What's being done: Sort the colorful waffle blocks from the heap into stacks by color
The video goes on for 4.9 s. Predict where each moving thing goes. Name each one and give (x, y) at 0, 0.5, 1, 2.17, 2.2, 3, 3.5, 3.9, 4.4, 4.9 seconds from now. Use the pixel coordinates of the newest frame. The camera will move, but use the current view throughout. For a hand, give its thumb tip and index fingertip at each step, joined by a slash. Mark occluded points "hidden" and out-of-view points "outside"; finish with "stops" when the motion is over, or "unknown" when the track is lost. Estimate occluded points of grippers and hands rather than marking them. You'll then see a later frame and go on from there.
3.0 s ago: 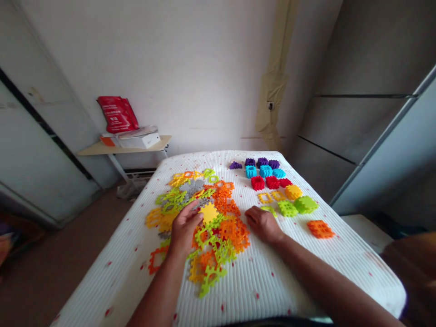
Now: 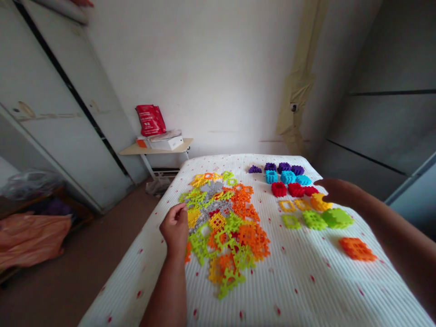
yellow solid square block: (193, 216) (192, 218) (197, 211) (231, 235) (232, 237) (322, 193) (319, 196) (320, 197) stops
left hand: (187, 210)/(187, 206) (194, 222)/(192, 217) (195, 215)/(196, 212) (232, 227)/(219, 202) (232, 227)/(219, 202) (225, 220)/(219, 205) (225, 222)/(221, 208) (210, 214)/(211, 210) (215, 227)/(213, 221) (215, 219)/(213, 219)

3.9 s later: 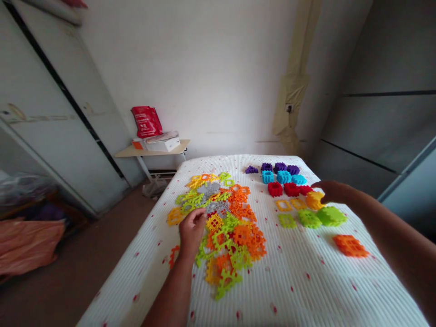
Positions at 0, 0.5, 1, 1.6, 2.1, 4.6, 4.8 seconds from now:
yellow lattice square block: (214, 222) (214, 222) (216, 220) (225, 223) (229, 230) hidden (299, 203)
left hand: (207, 215)/(207, 211) (212, 228)/(210, 222) (211, 219)/(210, 219) (215, 223)/(218, 223) (222, 229)/(227, 230) (181, 208)/(183, 204) (186, 206)/(189, 202)
right hand: (324, 199)/(310, 190) (295, 205)/(285, 196) (254, 238)/(257, 243) (249, 233)/(245, 221) (235, 243)/(226, 224) (279, 209)/(275, 205) (269, 218)/(267, 215)

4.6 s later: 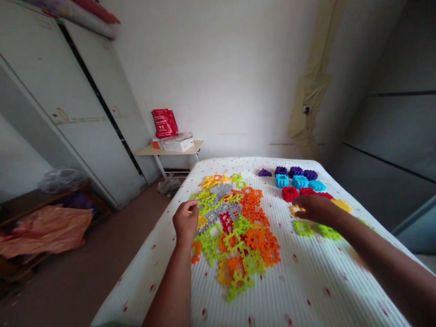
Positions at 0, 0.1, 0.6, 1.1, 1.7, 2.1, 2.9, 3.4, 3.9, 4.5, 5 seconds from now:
yellow triangle block: hidden hidden (224, 178) (224, 178) (226, 180) (227, 182) (249, 193) (260, 218) (275, 203) (279, 206) (273, 206)
left hand: (195, 206)/(198, 203) (200, 205)/(203, 201) (200, 188)/(202, 187) (218, 177)/(216, 175) (229, 181)/(227, 180) (224, 181)/(225, 182) (240, 193)/(244, 194) (251, 217)/(253, 219) (244, 210)/(251, 211) (199, 205)/(198, 202) (218, 222)/(215, 220)
right hand: (295, 215)/(291, 210) (283, 223)/(281, 221) (266, 230)/(270, 238) (265, 231)/(270, 239) (265, 233)/(270, 240) (265, 233)/(266, 235) (269, 219)/(265, 219) (265, 223)/(261, 219) (283, 210)/(281, 211) (289, 210)/(287, 213) (282, 210)/(282, 214)

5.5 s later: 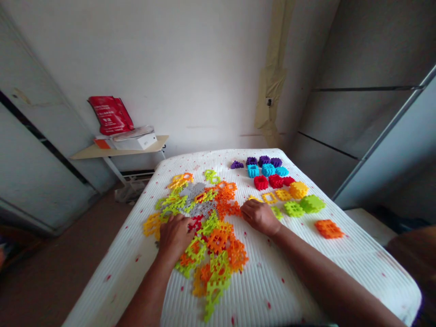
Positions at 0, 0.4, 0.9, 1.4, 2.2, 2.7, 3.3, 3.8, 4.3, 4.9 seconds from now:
red triangle block: (196, 222) (192, 215) (210, 217) (211, 217) (241, 184) hidden hidden (242, 188) stops
left hand: (192, 229)/(193, 228) (188, 223)/(191, 222) (203, 225)/(207, 225) (207, 227)/(211, 229) (203, 224)/(206, 223) (201, 224)/(205, 223) (198, 223)/(202, 222) (181, 216)/(184, 215) (192, 225)/(191, 229) (195, 235)/(195, 233)
right hand: (243, 210)/(246, 217) (244, 211)/(246, 216) (223, 224)/(221, 221) (219, 223)/(219, 222) (247, 185)/(246, 184) unknown

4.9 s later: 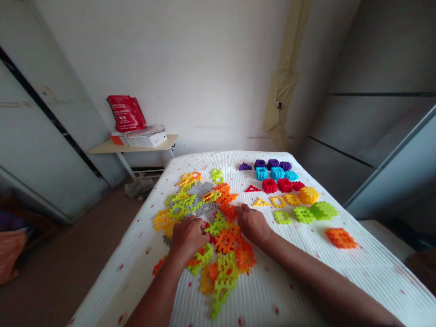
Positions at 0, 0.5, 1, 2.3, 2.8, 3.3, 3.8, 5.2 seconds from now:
red triangle block: (206, 227) (204, 232) (202, 226) (208, 215) (208, 212) (205, 210) (207, 211) (213, 218)
left hand: (203, 233)/(203, 231) (198, 224)/(200, 226) (200, 229)/(204, 216) (201, 219)/(198, 221) (204, 218)/(202, 222) (202, 217)/(202, 205) (201, 218)/(199, 198) (210, 224)/(207, 208)
right hand: (242, 216)/(239, 214) (234, 223)/(232, 221) (230, 224)/(230, 221) (228, 225)/(229, 228) (226, 225)/(227, 229) (226, 225)/(227, 230) (226, 225)/(226, 229) (225, 225)/(219, 217)

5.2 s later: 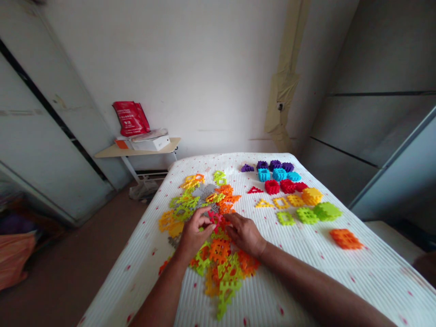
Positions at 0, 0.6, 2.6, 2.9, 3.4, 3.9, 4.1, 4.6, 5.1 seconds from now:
red triangle block: (217, 219) (218, 221) (252, 190) stops
red square block: hidden hidden hidden hidden hidden (223, 249) (220, 249) (231, 233) (241, 219)
left hand: (214, 225)/(211, 210) (213, 224)/(211, 219) (209, 222)/(211, 220) (197, 219)/(202, 216) (198, 223)/(206, 224) stops
right hand: (229, 227)/(222, 218) (232, 224)/(223, 216) (255, 190)/(254, 189) (256, 192)/(250, 189) (234, 250)/(227, 256) (224, 256)/(223, 244) (223, 256)/(221, 243) (231, 241)/(227, 229) (249, 212)/(247, 214)

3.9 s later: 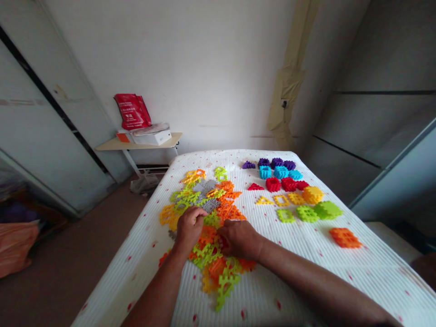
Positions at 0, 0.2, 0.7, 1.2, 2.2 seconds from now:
red square block: (223, 243) (220, 243) (231, 228) (241, 214) (241, 217)
right hand: (223, 250)/(223, 238) (222, 250)/(221, 237) (231, 236)/(227, 224) (250, 208)/(247, 210) (248, 227)/(235, 212)

